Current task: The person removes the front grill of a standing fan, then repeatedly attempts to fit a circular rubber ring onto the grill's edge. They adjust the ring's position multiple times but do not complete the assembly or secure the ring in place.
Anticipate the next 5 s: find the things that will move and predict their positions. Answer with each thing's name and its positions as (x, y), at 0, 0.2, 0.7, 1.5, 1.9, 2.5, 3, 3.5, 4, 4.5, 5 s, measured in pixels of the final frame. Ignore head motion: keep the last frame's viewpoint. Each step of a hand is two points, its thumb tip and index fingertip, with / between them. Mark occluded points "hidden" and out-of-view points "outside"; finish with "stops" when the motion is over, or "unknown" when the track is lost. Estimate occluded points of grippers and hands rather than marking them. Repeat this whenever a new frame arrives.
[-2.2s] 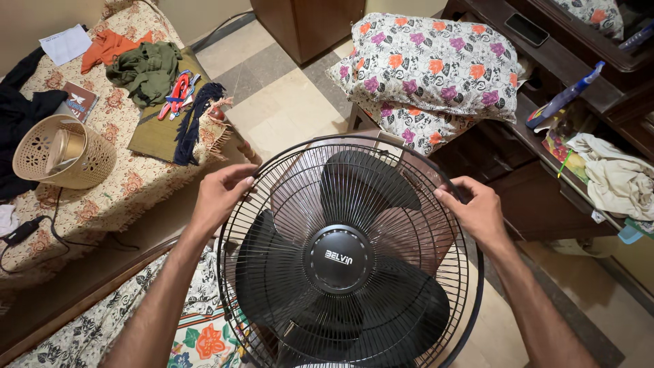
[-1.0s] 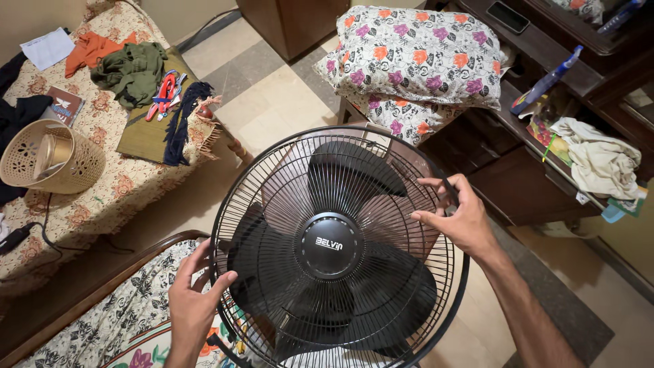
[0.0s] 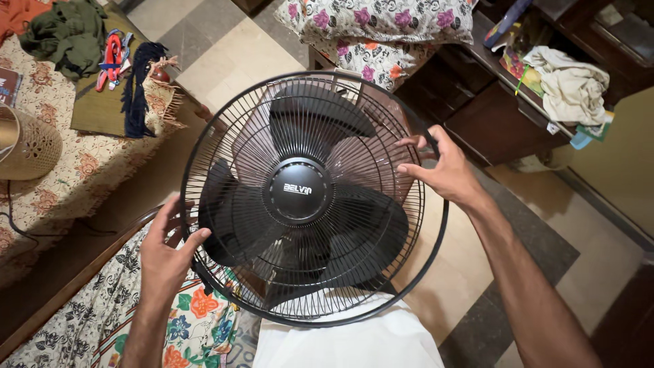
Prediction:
black rubber ring: (317, 73) (320, 69) (321, 69) (299, 72) (341, 73) (339, 74) (297, 77) (297, 81) (272, 53) (287, 51) (293, 61)
black wire front fan grill: (297, 191) (298, 193) (301, 192) (299, 193) (301, 193) (304, 193) (306, 193) (312, 191) stops
left hand: (207, 231)/(179, 195) (207, 232)/(183, 195) (209, 232)/(183, 194) (206, 237)/(172, 195) (208, 236)/(172, 194) (211, 237)/(176, 195) (210, 232)/(175, 195) (186, 214)/(179, 200) (139, 181)/(128, 164) (142, 159)/(138, 129) (192, 95)/(198, 88)
right hand: (401, 168)/(426, 149) (399, 171)/(424, 151) (403, 168)/(426, 150) (401, 168)/(422, 145) (406, 167)/(425, 143) (408, 164)/(424, 142) (412, 166)/(426, 142) (427, 135)/(428, 141) (429, 120)/(423, 119) (407, 89)/(403, 90) (385, 85)/(392, 96)

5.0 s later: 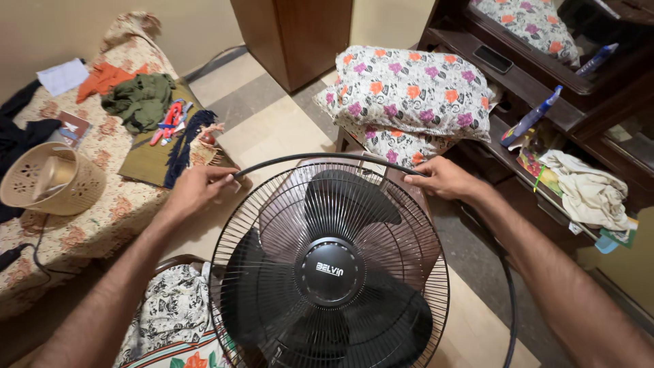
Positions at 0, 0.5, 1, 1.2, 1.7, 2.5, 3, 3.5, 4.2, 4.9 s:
black rubber ring: (327, 154) (343, 140) (348, 154) (367, 157) (397, 149) (399, 145) (393, 149) (393, 162) stops
left hand: (236, 176)/(242, 168) (229, 167)/(244, 158) (262, 167)/(279, 146) (314, 157)/(326, 148) (342, 143)/(362, 141) (334, 139)/(356, 134) (364, 138)/(368, 139) (368, 150)/(375, 153) (365, 159)/(375, 163) (367, 154)/(378, 158)
right hand: (406, 181)/(412, 191) (411, 157)/(407, 145) (420, 174)/(408, 168) (427, 176)/(414, 168) (442, 180)/(440, 157) (449, 174)/(445, 153) (416, 164)/(407, 154) (426, 179)/(415, 170) (424, 183)/(416, 181) (418, 178)/(415, 177)

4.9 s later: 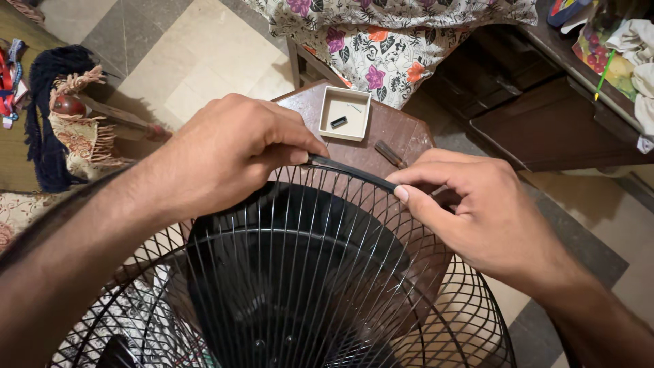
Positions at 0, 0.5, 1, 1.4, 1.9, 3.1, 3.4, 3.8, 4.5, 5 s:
black rubber ring: (353, 172) (359, 155) (357, 159) (360, 158) (356, 160) (364, 166) (359, 167) (361, 170) (353, 170) (326, 162)
left hand: (292, 153)/(319, 153) (300, 134)/(309, 135) (298, 133)/(311, 137) (300, 131)/(310, 139) (299, 136)/(306, 134) (314, 153)/(330, 145) (307, 151)/(324, 147) (305, 158)/(321, 150) (308, 162)/(305, 152) (275, 185)/(264, 158)
right hand: (401, 192)/(393, 182) (414, 176)/(399, 167) (408, 183)/(394, 172) (408, 180)/(394, 170) (399, 189)/(390, 172) (407, 193)/(388, 173) (415, 195)/(383, 176) (413, 198)/(379, 172) (402, 201)/(382, 181) (386, 260)/(376, 180)

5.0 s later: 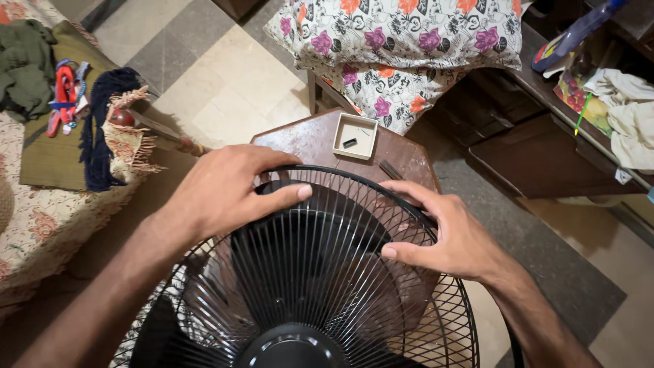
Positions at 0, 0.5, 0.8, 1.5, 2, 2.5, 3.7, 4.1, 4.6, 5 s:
black rubber ring: (342, 173) (327, 168) (321, 168) (281, 174) (274, 174) (241, 183) (157, 244) (146, 254) (179, 226) (197, 221)
black wire front fan grill: (291, 348) (291, 348) (291, 348) (291, 348) (291, 348) (291, 348) (308, 345) (298, 361) (294, 352) (283, 361)
left hand: (301, 189)/(290, 168) (275, 161)/(271, 159) (268, 161)/(264, 158) (178, 211)/(213, 184) (197, 208)/(217, 190) (153, 254)/(160, 225) (128, 324)/(131, 291) (128, 330)/(133, 295) (156, 364)/(126, 305) (153, 350)/(131, 301)
right hand: (390, 256)/(383, 190) (380, 249)/(386, 187) (374, 245)/(382, 186) (379, 238)/(376, 190) (388, 223)/(385, 189) (394, 192)/(392, 185) (292, 248)/(308, 173) (302, 239)/(320, 181) outside/(424, 293) outside/(428, 307)

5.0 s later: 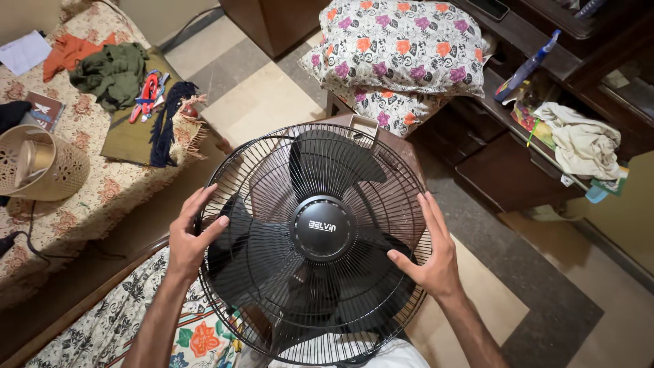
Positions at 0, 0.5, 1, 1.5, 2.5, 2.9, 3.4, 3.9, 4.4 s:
black rubber ring: (268, 137) (270, 132) (263, 143) (254, 141) (257, 143) (261, 144) stops
black wire front fan grill: (322, 228) (322, 228) (314, 230) (315, 230) (316, 227) (315, 233) (315, 238) stops
left hand: (226, 221)/(214, 188) (234, 211)/(222, 183) (233, 212)/(219, 184) (233, 203)/(230, 188) (262, 245)/(257, 187) (257, 245)/(253, 183) (254, 242)/(253, 183) (254, 237)/(250, 180) (253, 241)/(241, 183)
right hand: (390, 254)/(423, 196) (392, 246)/(423, 194) (386, 249)/(422, 197) (390, 250)/(421, 203) (386, 247)/(416, 204) (383, 252)/(412, 207) (382, 253)/(416, 211) (384, 251)/(415, 217) (386, 253)/(424, 222)

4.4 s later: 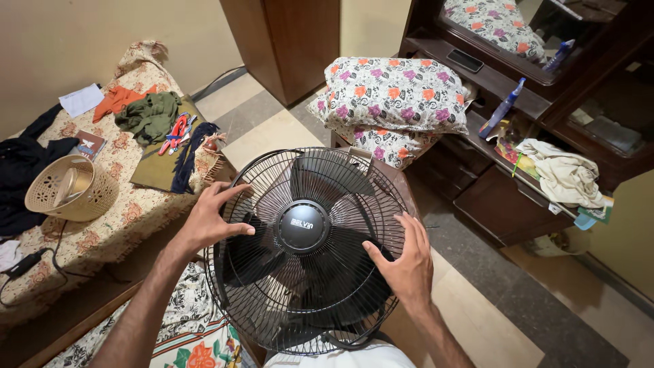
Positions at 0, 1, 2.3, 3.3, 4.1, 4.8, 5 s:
black rubber ring: (268, 154) (268, 151) (262, 156) (263, 160) (253, 174) (257, 169) (258, 167)
left hand: (254, 235)/(246, 187) (231, 204)/(221, 169) (228, 204)/(219, 172) (239, 203)/(234, 170) (250, 212)/(236, 172) (237, 199)/(236, 180) (236, 197)/(235, 177)
right hand: (367, 245)/(399, 217) (373, 244)/(401, 223) (376, 240)/(403, 226) (379, 235)/(407, 226) (386, 232)/(413, 233) (402, 237)/(419, 232) (436, 247)/(433, 249)

